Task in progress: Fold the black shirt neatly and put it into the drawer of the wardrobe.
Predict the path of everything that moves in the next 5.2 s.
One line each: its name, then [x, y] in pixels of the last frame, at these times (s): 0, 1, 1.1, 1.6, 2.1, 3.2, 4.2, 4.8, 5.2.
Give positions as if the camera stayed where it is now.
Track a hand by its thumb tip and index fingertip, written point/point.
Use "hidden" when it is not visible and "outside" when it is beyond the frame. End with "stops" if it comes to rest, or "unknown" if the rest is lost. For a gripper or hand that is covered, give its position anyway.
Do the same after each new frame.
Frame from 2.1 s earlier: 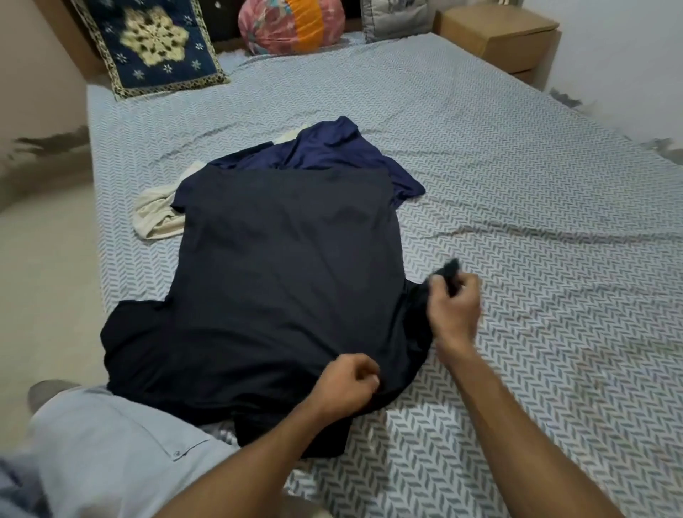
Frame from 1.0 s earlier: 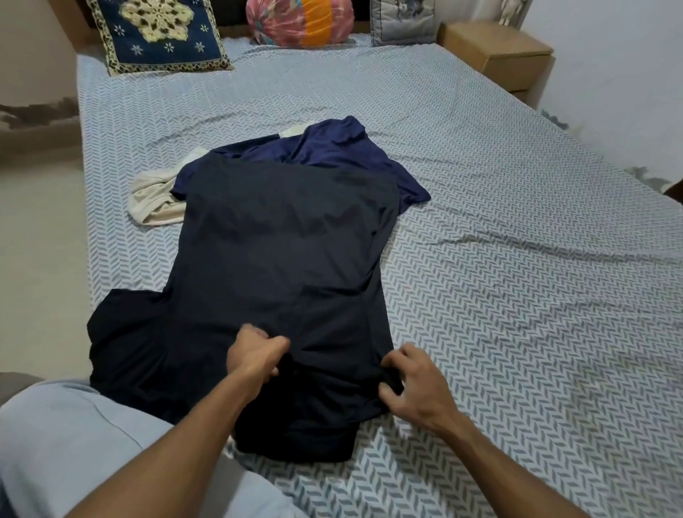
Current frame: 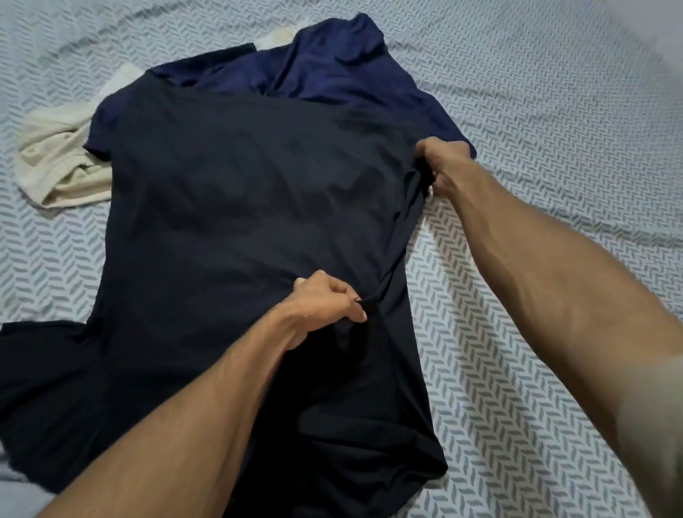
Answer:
black polo shirt: [256, 288] [246, 294] [252, 296] [253, 324] [252, 338] [246, 318] [205, 372] [265, 328] [266, 336]
left hand: [364, 317]/[359, 316] [344, 298]/[338, 293] [335, 315]/[315, 302] [277, 342]/[279, 347] [279, 414]/[244, 373] outside outside [244, 486]/[234, 413] outside/[164, 456]
right hand: [415, 155]/[422, 155] [381, 302]/[399, 267] [380, 349]/[399, 306] [389, 415]/[390, 400] [406, 458]/[394, 419] [52, 376]/[35, 349] [29, 342]/[2, 332] [277, 313]/[300, 303] [276, 366]/[293, 331]

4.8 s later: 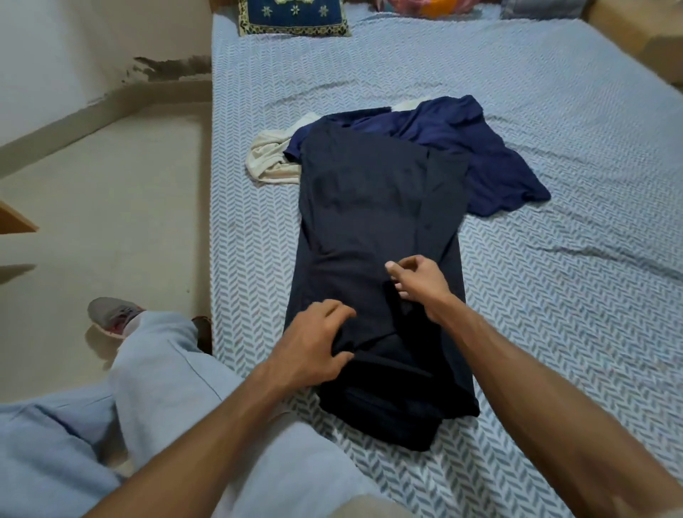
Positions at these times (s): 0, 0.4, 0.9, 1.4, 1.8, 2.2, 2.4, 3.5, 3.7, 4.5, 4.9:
black polo shirt: [379, 267] [379, 271] [384, 275] [384, 269] [384, 267] [387, 252] [389, 261] [387, 278] [386, 277] [389, 277] [392, 277]
left hand: [351, 357]/[352, 312] [292, 365]/[305, 327] [314, 351]/[311, 323] [309, 188]/[307, 193] [327, 143]/[311, 140] [365, 118]/[366, 114] [391, 138]/[380, 148] [304, 354]/[285, 347] [287, 370]/[276, 348] [311, 365]/[311, 354] [302, 361]/[307, 355]
right hand: [386, 264]/[398, 267] [378, 298]/[393, 280] [390, 292]/[413, 275] [335, 247]/[344, 248] [336, 248]/[346, 250] [349, 253]/[355, 256] [350, 253]/[357, 257] [370, 264]/[378, 265] [378, 269]/[393, 273] [376, 255]/[386, 254] [397, 247]/[396, 249]

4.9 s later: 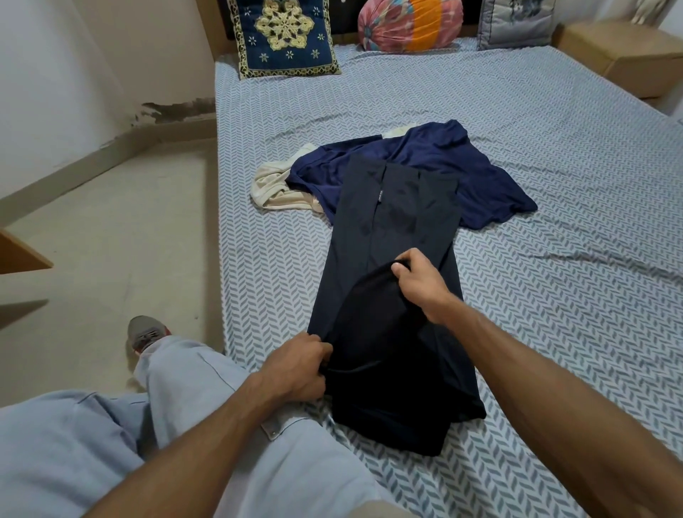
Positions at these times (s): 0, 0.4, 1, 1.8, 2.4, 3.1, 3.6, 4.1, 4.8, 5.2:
black polo shirt: [393, 290] [391, 290] [391, 294] [389, 283] [391, 269] [391, 277] [391, 284] [390, 285] [386, 256] [386, 262]
left hand: [313, 375]/[316, 369] [326, 375]/[326, 366] [327, 383]/[325, 366] [392, 256]/[395, 256] [423, 180]/[422, 179] [412, 195]/[407, 186] [406, 289]/[399, 294] [381, 253]/[378, 244] [362, 165]/[356, 168] [361, 163]/[357, 161]
right hand: [396, 262]/[395, 264] [389, 305]/[403, 320] [414, 330]/[438, 329] [462, 238]/[468, 245] [460, 240]/[465, 246] [462, 238]/[468, 244] [455, 261]/[454, 253] [434, 252]/[427, 247] [437, 177]/[444, 188] [437, 180]/[441, 184]

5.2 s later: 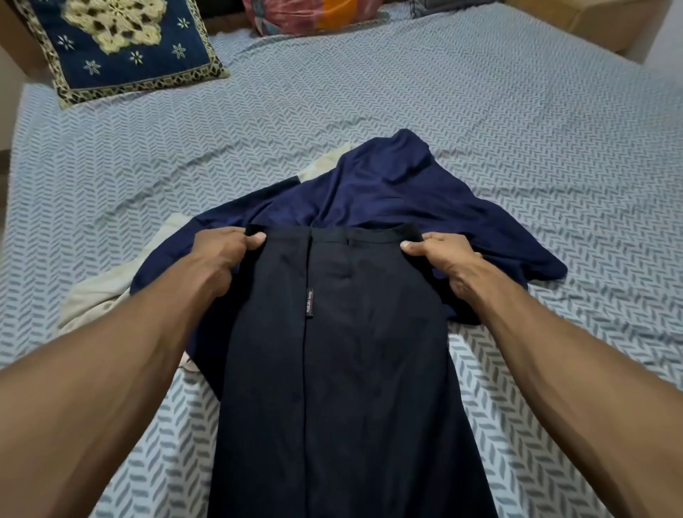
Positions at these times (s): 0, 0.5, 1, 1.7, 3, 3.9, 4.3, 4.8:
black polo shirt: [341, 422] [350, 498] outside outside outside outside outside outside
left hand: [268, 237]/[260, 235] [228, 302]/[224, 289] [206, 413]/[208, 390] [217, 451]/[211, 432] outside outside outside outside
right hand: [399, 241]/[406, 241] [458, 298]/[460, 274] [455, 391]/[460, 367] [475, 406]/[479, 383] outside outside outside outside

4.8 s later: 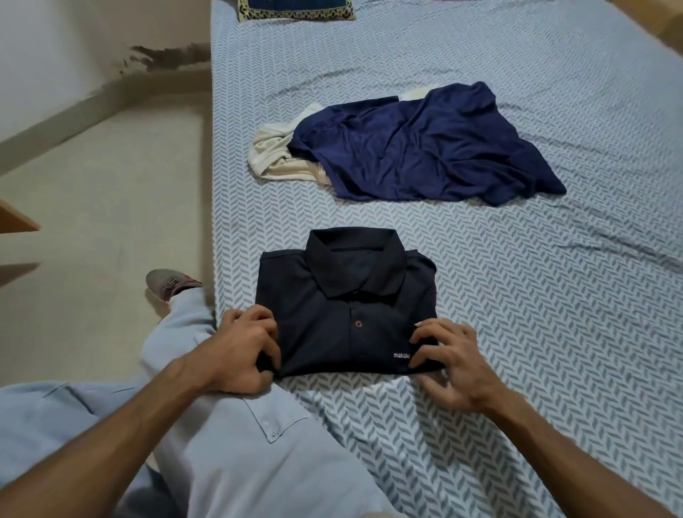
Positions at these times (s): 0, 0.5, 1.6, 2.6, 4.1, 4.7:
black polo shirt: [349, 308] [353, 302] [354, 304] [354, 304] outside hidden
left hand: [271, 374]/[281, 367] [362, 274]/[362, 264] [323, 254]/[344, 240] [307, 282]/[295, 278] outside unknown
right hand: [419, 379]/[416, 372] [395, 283]/[385, 270] [359, 252]/[359, 255] [380, 281]/[390, 280] [50, 199]/[54, 193] outside

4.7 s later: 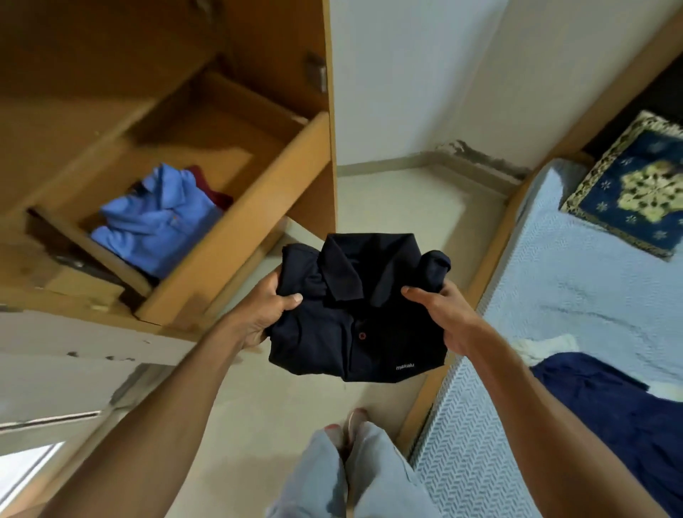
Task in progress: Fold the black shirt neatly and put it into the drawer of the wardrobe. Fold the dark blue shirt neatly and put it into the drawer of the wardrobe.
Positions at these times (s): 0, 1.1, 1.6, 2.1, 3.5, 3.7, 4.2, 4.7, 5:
black polo shirt: [360, 310] [162, 175] [166, 210] [177, 209] [144, 201] [144, 201] hidden hidden hidden
left hand: [304, 295]/[304, 269] [128, 219]/[98, 198] [149, 240]/[129, 260] [126, 234]/[109, 265] [247, 228]/[258, 211] [327, 265]/[345, 250] [462, 468]/[478, 462] [453, 468]/[467, 456] [454, 458]/[478, 444]
right hand: [401, 289]/[402, 282] [184, 139]/[182, 144] [192, 178]/[192, 176] [245, 212]/[224, 200] [341, 246]/[341, 217] [429, 326]/[435, 304] outside [473, 506]/[509, 498] [473, 499]/[507, 494]

